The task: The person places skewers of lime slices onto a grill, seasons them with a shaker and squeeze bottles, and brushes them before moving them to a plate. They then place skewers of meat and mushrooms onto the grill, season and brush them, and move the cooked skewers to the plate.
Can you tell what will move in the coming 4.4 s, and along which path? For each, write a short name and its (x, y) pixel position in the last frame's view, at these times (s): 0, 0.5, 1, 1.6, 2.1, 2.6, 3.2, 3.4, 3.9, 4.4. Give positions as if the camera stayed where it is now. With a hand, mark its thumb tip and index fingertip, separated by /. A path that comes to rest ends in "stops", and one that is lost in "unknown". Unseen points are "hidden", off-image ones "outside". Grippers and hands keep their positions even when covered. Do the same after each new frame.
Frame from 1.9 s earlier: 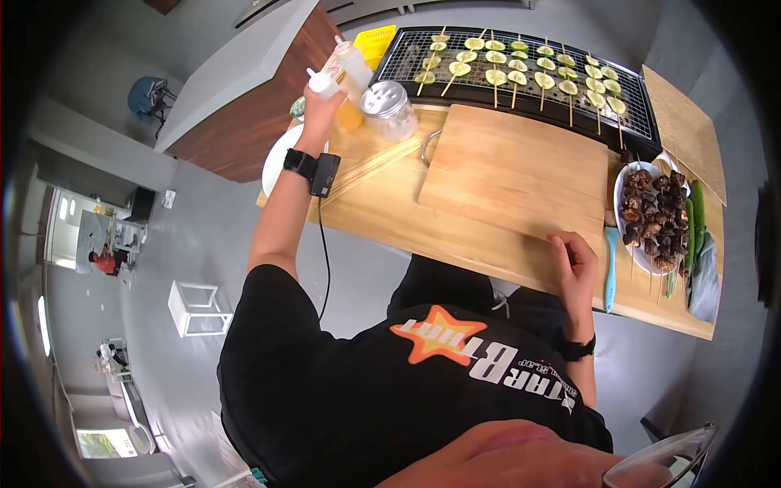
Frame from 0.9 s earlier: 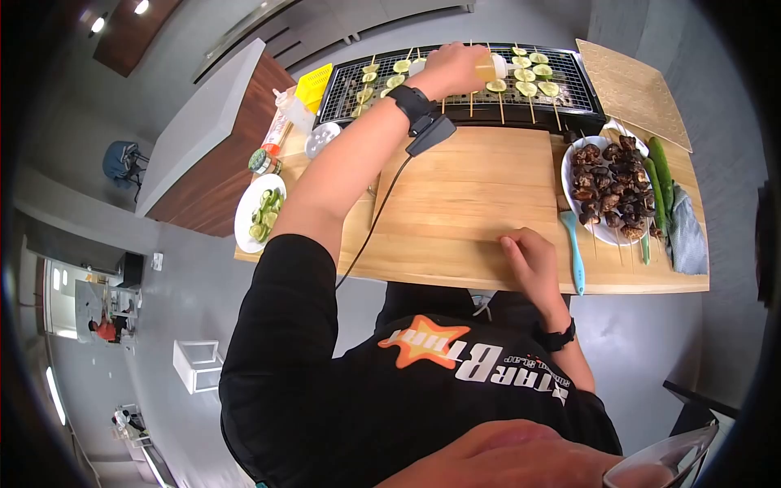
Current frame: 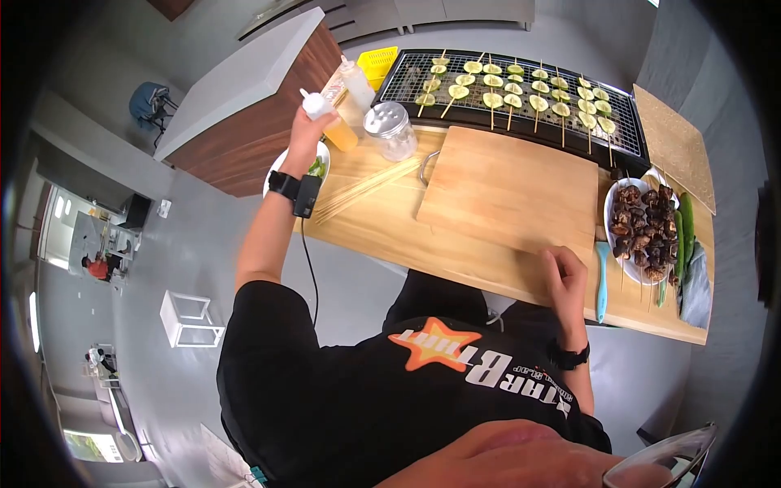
whitish translucent squeeze bottle: (359, 85) (359, 85) (357, 86) (381, 54) (523, 72) (353, 66) (354, 86) stops
blue basting brush: (602, 274) (602, 274) (602, 274) (602, 274) (602, 274) (602, 274) (602, 274) (602, 274) (602, 274) (614, 293)
left hand: (334, 113)/(323, 100) (355, 88)/(308, 62) (366, 75)/(346, 71) (406, 58)/(407, 37) (552, 88)/(550, 58) (364, 48)/(346, 44) (376, 71)/(348, 64) (435, 98)/(448, 105) (535, 187)/(533, 202) (525, 175)/(527, 184)
right hand: (546, 255)/(544, 257) (546, 251)/(544, 254) (547, 254)/(544, 256) (549, 256)/(546, 258) (550, 259)/(549, 260) (546, 258)/(543, 258) (554, 256)/(551, 257) (581, 265)/(580, 262) (580, 308)/(594, 284) (616, 308)/(617, 293)

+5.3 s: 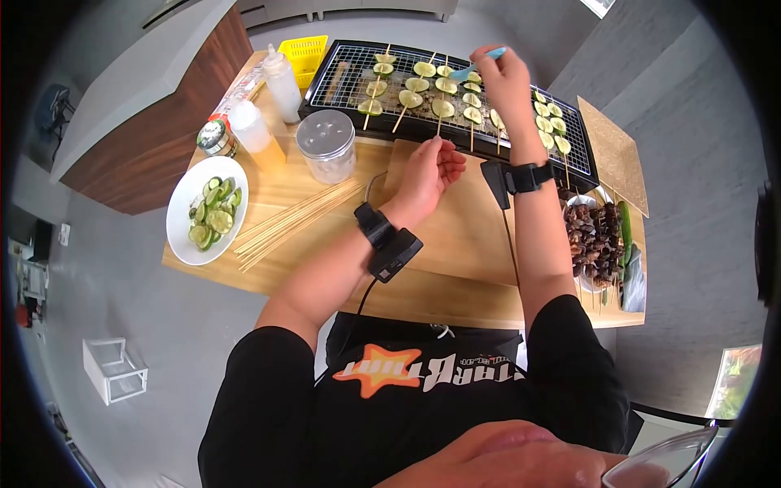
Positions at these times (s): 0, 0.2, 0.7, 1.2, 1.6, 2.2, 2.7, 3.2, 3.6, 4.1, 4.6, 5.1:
blue basting brush: (476, 65) (468, 82) (472, 73) (498, 49) (471, 77) (454, 53) (441, 78) (464, 48) (438, 76) (405, 81) (408, 64) (415, 55)
left hand: (438, 141)/(449, 149) (435, 138)/(449, 146) (439, 136)/(448, 146) (447, 139)/(449, 152) (443, 138)/(447, 151) (385, 120)/(407, 133) (398, 124)/(406, 133) (409, 121)/(415, 130) (407, 123)/(410, 134) (360, 119)/(376, 129) (373, 123)/(379, 130) (380, 121)/(382, 126)
right hand: (481, 58)/(477, 57) (477, 61)/(474, 68) (486, 58)/(482, 58) (512, 42)/(505, 41) (481, 59)/(476, 63) (461, 56)/(460, 54) (447, 65)/(445, 66) (476, 47)/(471, 43) (446, 66)/(440, 63) (413, 78)/(410, 76) (415, 72)/(412, 66) (424, 62)/(422, 53)

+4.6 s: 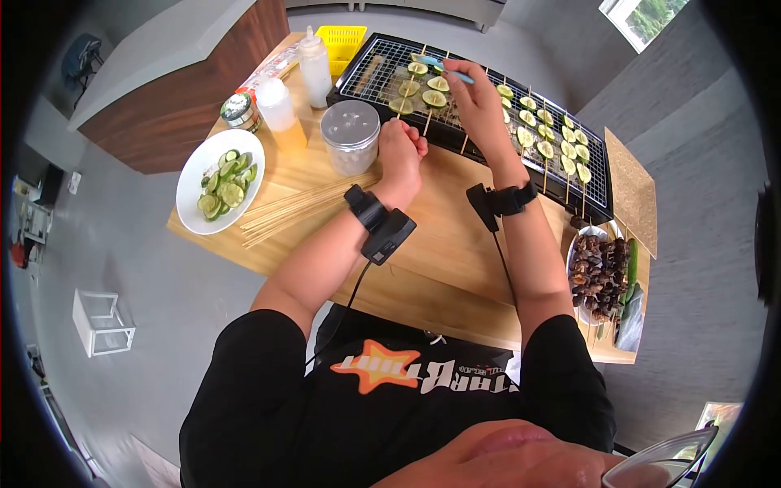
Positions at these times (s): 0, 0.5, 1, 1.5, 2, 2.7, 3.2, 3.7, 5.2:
blue basting brush: (443, 68) (451, 61) (464, 46) (464, 54) (451, 60) (438, 78) (434, 89) (436, 90) (518, 86)
skewer of lime slices: (409, 87) (410, 86) (422, 75) (420, 84) (411, 83) stops
left hand: (400, 121)/(404, 129) (407, 120)/(409, 125) (407, 113)/(409, 120) (408, 120)/(411, 127) (409, 120)/(412, 125) (404, 118)/(408, 128) (400, 109)/(407, 119) (398, 114)/(406, 124) (467, 148)/(472, 159)
right hand: (450, 77)/(448, 70) (460, 68)/(459, 59) (473, 59)/(470, 46) (472, 64)/(469, 55) (459, 69)/(456, 58) (449, 80)/(447, 76) (446, 86)/(444, 82) (450, 87)/(446, 84) (536, 72)/(527, 71)

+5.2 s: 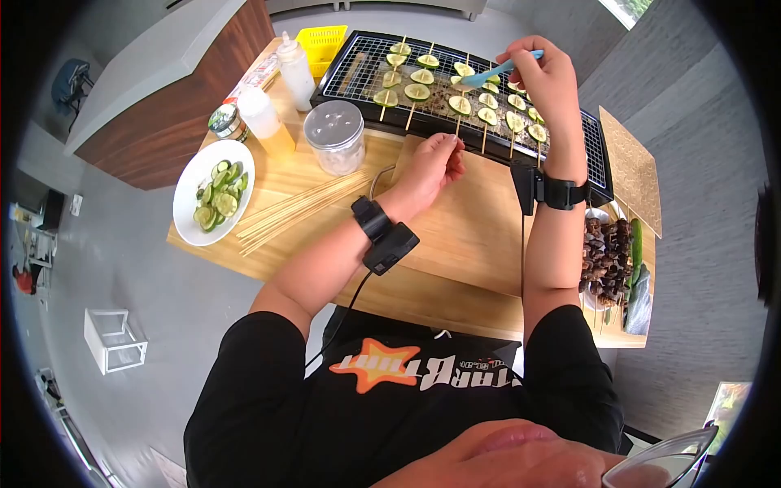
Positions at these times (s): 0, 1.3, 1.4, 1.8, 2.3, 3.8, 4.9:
blue basting brush: (499, 70) (476, 85) (478, 82) (514, 71) (512, 95) (524, 80) (546, 104)
left hand: (454, 138)/(460, 148) (442, 130)/(443, 139) (443, 129)/(444, 138) (442, 128)/(443, 138) (439, 127)/(438, 139) (486, 136)/(483, 153) (486, 135)/(484, 152)
right hand: (515, 53)/(507, 53) (488, 62)/(483, 62) (494, 57)/(487, 57) (521, 58)/(520, 58) (520, 63)/(518, 68) (540, 55)/(540, 59) (563, 68)/(564, 75)

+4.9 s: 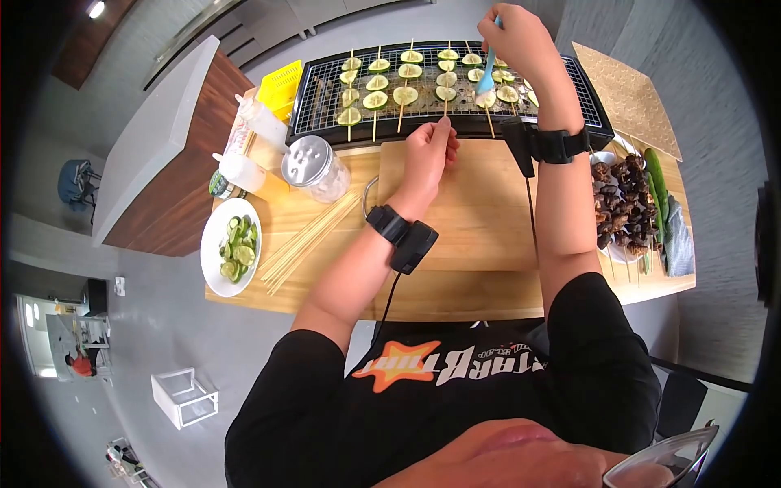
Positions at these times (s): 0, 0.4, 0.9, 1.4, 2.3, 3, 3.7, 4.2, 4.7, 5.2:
blue basting brush: (491, 63) (492, 48) (511, 55) (514, 65) (541, 41) (554, 70) (573, 63) (580, 76) hidden hidden
skewer of lime slices: (553, 86) (553, 86) (553, 86) (553, 86) (553, 86) (553, 86) (553, 86) (553, 86) (553, 87) (577, 75)
right hand: (489, 19)/(497, 26) (501, 6)/(508, 17) (505, 18)/(514, 24) (510, 24)/(515, 26) (545, 18)/(548, 20) (560, 28)/(562, 32) (576, 30)/(577, 38) (562, 36)/(572, 39) (563, 134)/(577, 132) (594, 118)/(599, 127)

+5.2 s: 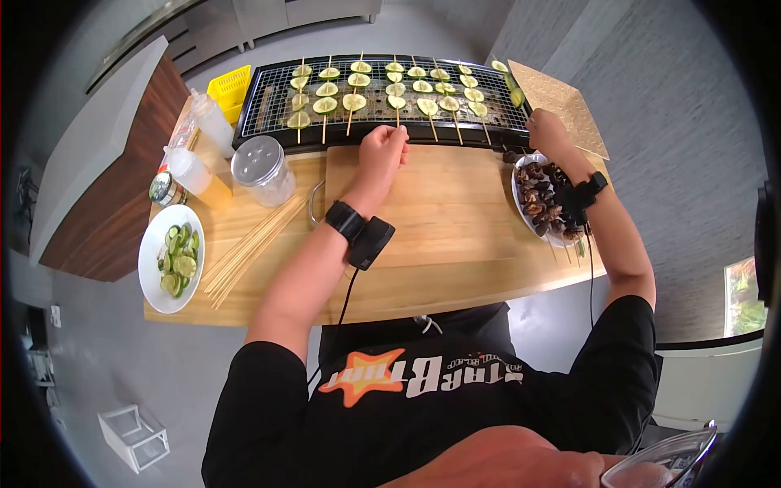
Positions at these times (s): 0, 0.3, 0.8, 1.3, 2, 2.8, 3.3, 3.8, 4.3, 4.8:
blue basting brush: hidden hidden (560, 94) (521, 75) (545, 103) (501, 91) (510, 100) (490, 127) (510, 128) (509, 130)
skewer of lime slices: (475, 98) (475, 98) (475, 98) (475, 98) (475, 98) (475, 98) (475, 98) (475, 98) (498, 98) (489, 99)
right hand: (528, 125)/(532, 132) (527, 132)/(534, 139) (574, 49)/(563, 71) (532, 59)/(540, 67) (553, 92)/(564, 90) (507, 80)/(516, 71) (516, 107)/(511, 97) (492, 130)/(500, 132) (507, 127)/(514, 133) (504, 131)/(511, 136)

